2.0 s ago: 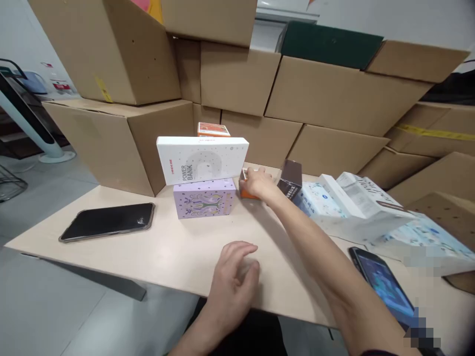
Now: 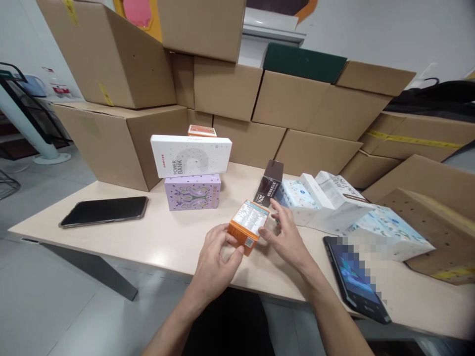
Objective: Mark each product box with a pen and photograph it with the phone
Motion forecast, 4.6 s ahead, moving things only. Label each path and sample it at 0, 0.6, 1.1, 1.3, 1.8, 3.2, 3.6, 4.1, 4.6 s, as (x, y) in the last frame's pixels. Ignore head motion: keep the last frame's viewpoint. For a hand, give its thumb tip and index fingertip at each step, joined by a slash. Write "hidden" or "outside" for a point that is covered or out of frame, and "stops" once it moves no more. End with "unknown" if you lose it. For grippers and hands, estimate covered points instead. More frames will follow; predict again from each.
black and clear pen: hidden hidden hidden hidden hidden (320, 209) (295, 194) (271, 200) (267, 201)
left hand: (239, 247)/(236, 246) (240, 249)/(244, 230) (240, 249)/(241, 235) (239, 246)/(240, 233) (238, 246)/(239, 229) (241, 249)/(246, 223) stops
right hand: (258, 227)/(269, 199) (248, 241)/(253, 219) (269, 214)/(262, 218) (262, 217)/(258, 226) (254, 229)/(258, 213) (301, 206)/(297, 202) (272, 195)/(271, 195) (249, 200)/(248, 207) (248, 201)/(247, 213)

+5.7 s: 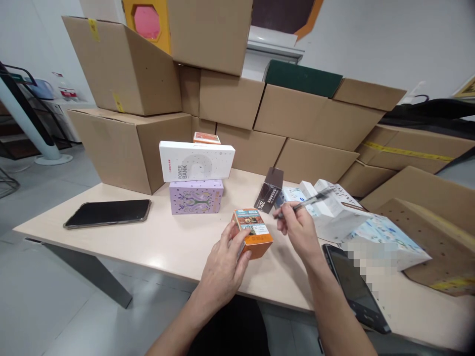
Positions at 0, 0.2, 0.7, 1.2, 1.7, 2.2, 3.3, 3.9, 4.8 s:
small orange box with colorful printed sides: (253, 232) (253, 232) (253, 232) (253, 232) (253, 232) (244, 234) (243, 242) stops
black and clear pen: (305, 202) (276, 228) (275, 233) stops
rugged black phone: (355, 287) (355, 287) (355, 287) (349, 283) (322, 266) (267, 239) (261, 241) stops
left hand: (244, 251)/(249, 230) (245, 251)/(249, 227) (244, 250)/(247, 230) (243, 250)/(245, 229) (244, 251)/(244, 224) (243, 251)/(243, 222) (244, 247)/(242, 213) (243, 245)/(246, 221) (242, 244)/(245, 220)
right hand: (284, 204)/(279, 210) (271, 231)/(273, 227) (285, 235)/(295, 227) (333, 286)/(365, 280) (312, 277)/(343, 263) (256, 258)/(286, 237) (252, 264)/(283, 239) stops

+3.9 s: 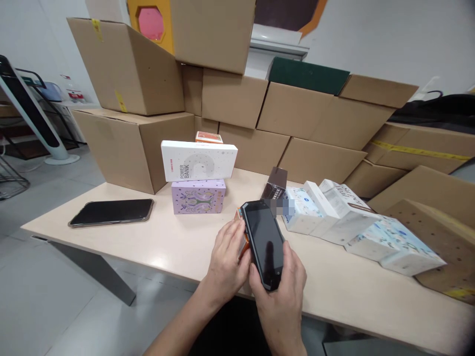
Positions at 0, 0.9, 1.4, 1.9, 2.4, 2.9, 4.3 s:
small orange box with colorful printed sides: (244, 238) (244, 238) (244, 238) (255, 230) (255, 230) (255, 229) (307, 189)
rugged black phone: (263, 243) (265, 245) (264, 244) (327, 270) (345, 280) (353, 282) (353, 282)
left hand: (245, 246)/(248, 221) (244, 244)/(247, 221) (245, 245)/(247, 220) (248, 247)/(248, 222) (247, 248)/(250, 226) (236, 252)/(248, 224) (173, 156)/(151, 141)
right hand: (254, 266)/(287, 242) (253, 264)/(286, 240) (252, 265)/(288, 242) (308, 280)/(357, 268) (334, 290)/(364, 281) (254, 250)/(269, 223) (313, 196)/(328, 181)

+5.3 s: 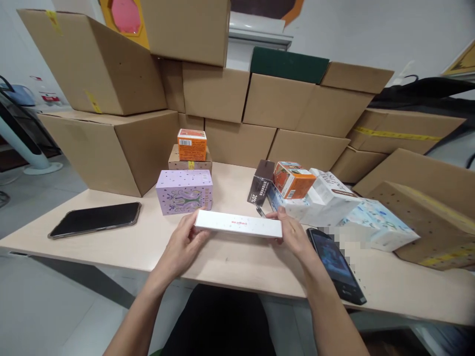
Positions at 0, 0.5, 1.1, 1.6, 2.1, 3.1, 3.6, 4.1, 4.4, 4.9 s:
black and clear pen: (260, 211) hidden hidden hidden (301, 204) (269, 246) (268, 245) (299, 234) (281, 236) (284, 245)
rugged black phone: (336, 264) (336, 264) (336, 264) (336, 264) (336, 264) (336, 264) (336, 264) (336, 264) (336, 264) (325, 254)
right hand: (278, 209)/(264, 218) (259, 226)/(259, 210) (266, 222)/(266, 203) (274, 222)/(276, 221) (284, 211)/(291, 214) (247, 230)/(244, 233) (246, 229)/(244, 233) (283, 222)/(279, 230) (282, 244)/(282, 246) (313, 254)/(337, 245)

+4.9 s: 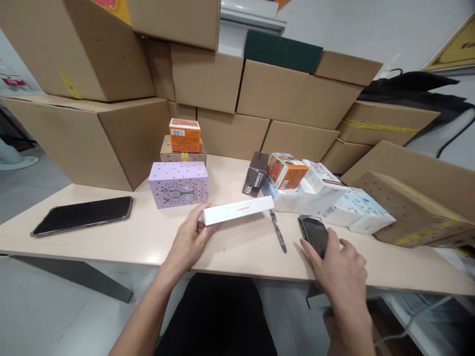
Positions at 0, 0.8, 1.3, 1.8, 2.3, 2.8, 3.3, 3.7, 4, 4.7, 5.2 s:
flat white power bank box: (238, 210) (213, 195) (188, 196) (188, 196) (188, 196) (188, 196) (188, 196) (204, 197) (215, 197) (224, 184) (250, 170)
rugged black phone: (316, 237) (311, 242) (229, 222) (217, 216) (215, 217) (216, 217) (220, 215) (234, 218) (316, 242) (323, 240) (325, 244)
left hand: (212, 223)/(210, 206) (188, 204)/(182, 189) (206, 213)/(220, 209) (200, 207)/(214, 198) (197, 210)/(210, 205) (197, 210)/(209, 206) (184, 211)/(189, 199) (190, 209)/(188, 187) (195, 209)/(193, 195) (218, 201)/(217, 192) (256, 190)/(251, 180)
right hand: (304, 239)/(325, 230) (301, 252)/(327, 232) (223, 239)/(248, 214) (210, 234)/(236, 210) (208, 233)/(232, 209) (207, 233)/(232, 209) (212, 232)/(238, 209) (225, 235)/(253, 212) (305, 251)/(335, 231) (316, 245)/(334, 237) (320, 256)/(331, 237)

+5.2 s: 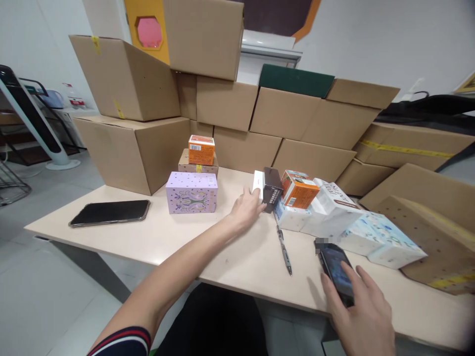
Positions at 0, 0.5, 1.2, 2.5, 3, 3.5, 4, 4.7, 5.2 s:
purple patterned tea box: (191, 192) (193, 192) (226, 226) (231, 224) (231, 232) stops
black and clear pen: (284, 249) (284, 249) (284, 249) (284, 249) (284, 249) (284, 249) (275, 239) (278, 222) (269, 221)
rugged black phone: (336, 271) (342, 279) stops
left hand: (264, 205)/(259, 194) (175, 183)/(173, 182) (203, 219)/(204, 210) (200, 229)/(205, 212) (193, 231)/(196, 230) (210, 241)/(204, 217) (214, 246)/(219, 232) stops
right hand: (328, 282)/(342, 264) (256, 260)/(256, 246) (254, 236)/(249, 231) (252, 253)/(254, 233) (257, 249)/(261, 233) (267, 259)/(260, 241) (282, 248)/(284, 256) (255, 222)/(253, 226) (249, 222)/(249, 229)

